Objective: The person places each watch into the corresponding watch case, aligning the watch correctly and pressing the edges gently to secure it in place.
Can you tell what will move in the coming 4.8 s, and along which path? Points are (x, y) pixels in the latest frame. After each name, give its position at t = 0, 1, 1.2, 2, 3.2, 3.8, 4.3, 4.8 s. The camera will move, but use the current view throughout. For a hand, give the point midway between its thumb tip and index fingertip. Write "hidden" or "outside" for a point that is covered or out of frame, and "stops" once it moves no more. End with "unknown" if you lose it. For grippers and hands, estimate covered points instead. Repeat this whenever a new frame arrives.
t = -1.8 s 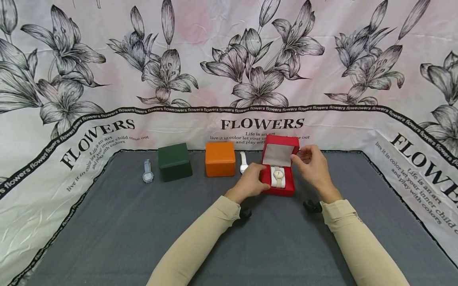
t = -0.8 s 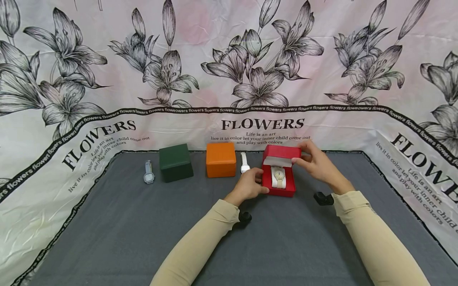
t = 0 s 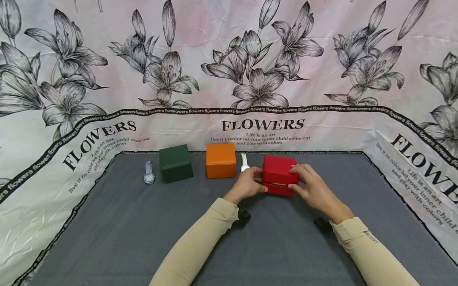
red watch box: (280, 176) (281, 176) (282, 176) (303, 171) (304, 161) stops
left hand: (269, 180) (271, 178) (272, 177) (294, 171) (295, 162) (282, 168) (258, 169) (232, 163)
right hand: (292, 179) (298, 176) (297, 177) (319, 170) (319, 159) (315, 160) (284, 163) (256, 162)

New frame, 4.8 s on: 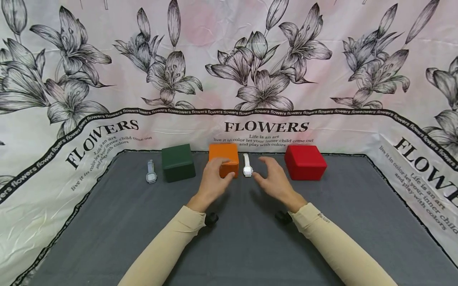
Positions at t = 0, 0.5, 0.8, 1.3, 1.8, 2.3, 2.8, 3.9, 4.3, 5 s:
orange watch box: (224, 159) (223, 161) (224, 162) (224, 161) (223, 163) (221, 171) (220, 175) stops
left hand: (236, 166) (222, 160) (220, 160) (219, 162) (218, 164) (216, 173) (214, 177) stops
right hand: (260, 165) (242, 161) (239, 161) (237, 162) (237, 163) (235, 171) stops

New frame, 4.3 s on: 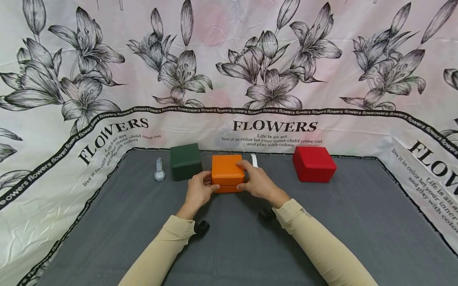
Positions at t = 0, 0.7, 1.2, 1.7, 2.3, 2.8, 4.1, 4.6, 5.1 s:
orange watch box: (228, 174) (229, 173) (229, 174) (228, 172) (229, 172) (229, 172) (231, 169) (232, 169) (232, 165)
white-strapped silver watch: (255, 163) (255, 163) (255, 163) (255, 163) (255, 163) (255, 163) (255, 163) (255, 163) (263, 168)
left hand: (221, 178) (221, 180) (222, 181) (222, 180) (222, 180) (222, 180) (222, 180) (223, 180) (228, 171)
right hand: (240, 175) (241, 172) (242, 174) (242, 176) (242, 172) (239, 159) (239, 138) (251, 148) (257, 158)

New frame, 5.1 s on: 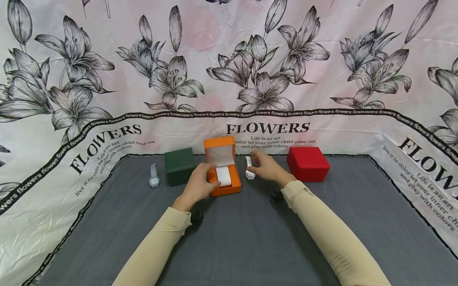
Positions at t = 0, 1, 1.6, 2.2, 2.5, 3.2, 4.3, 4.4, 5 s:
white-strapped silver watch: (250, 173) (250, 173) (251, 175) (249, 177) (252, 177) (251, 191) (237, 189) (238, 189) (240, 185)
white watch cushion: (223, 176) (223, 176) (224, 175) (233, 175) (235, 179) (235, 182) (232, 178) stops
left hand: (222, 174) (227, 175) (227, 174) (234, 175) (237, 177) (236, 179) (235, 174) stops
right hand: (252, 160) (252, 168) (249, 168) (248, 169) (252, 169) (249, 177) (244, 177) (244, 177) (247, 175)

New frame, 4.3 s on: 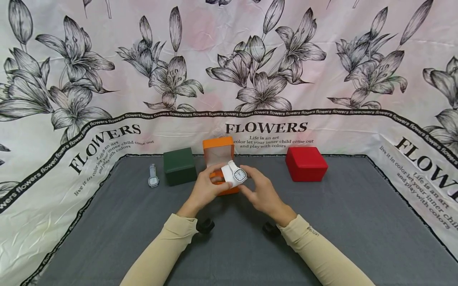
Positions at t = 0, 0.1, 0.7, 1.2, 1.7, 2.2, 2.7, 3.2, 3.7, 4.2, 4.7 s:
white-strapped silver watch: (239, 175) (240, 175) (241, 172) (240, 173) (242, 181) (242, 184) (242, 186) (240, 185) (238, 186) stops
white watch cushion: (232, 176) (232, 176) (233, 173) (232, 174) (234, 178) (234, 180) (235, 182) (235, 182) (237, 183) stops
left hand: (234, 173) (234, 173) (233, 172) (233, 173) (235, 176) (235, 179) (236, 181) (236, 181) (239, 182) stops

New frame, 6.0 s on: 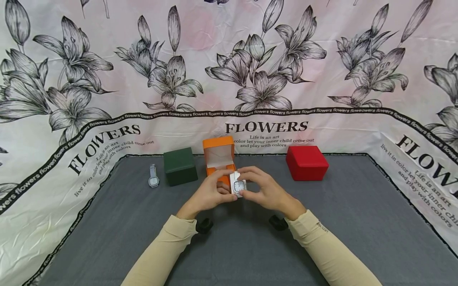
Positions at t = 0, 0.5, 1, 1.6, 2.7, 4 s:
white-strapped silver watch: (239, 186) (240, 182) (240, 182) (238, 179) (224, 173) (222, 172)
white watch cushion: (237, 184) (238, 187) (239, 186) (237, 183) (224, 177) (223, 176)
left hand: (239, 184) (240, 186) (241, 185) (239, 182) (227, 176) (225, 175)
right hand: (243, 186) (244, 184) (244, 182) (245, 183) (230, 176) (228, 175)

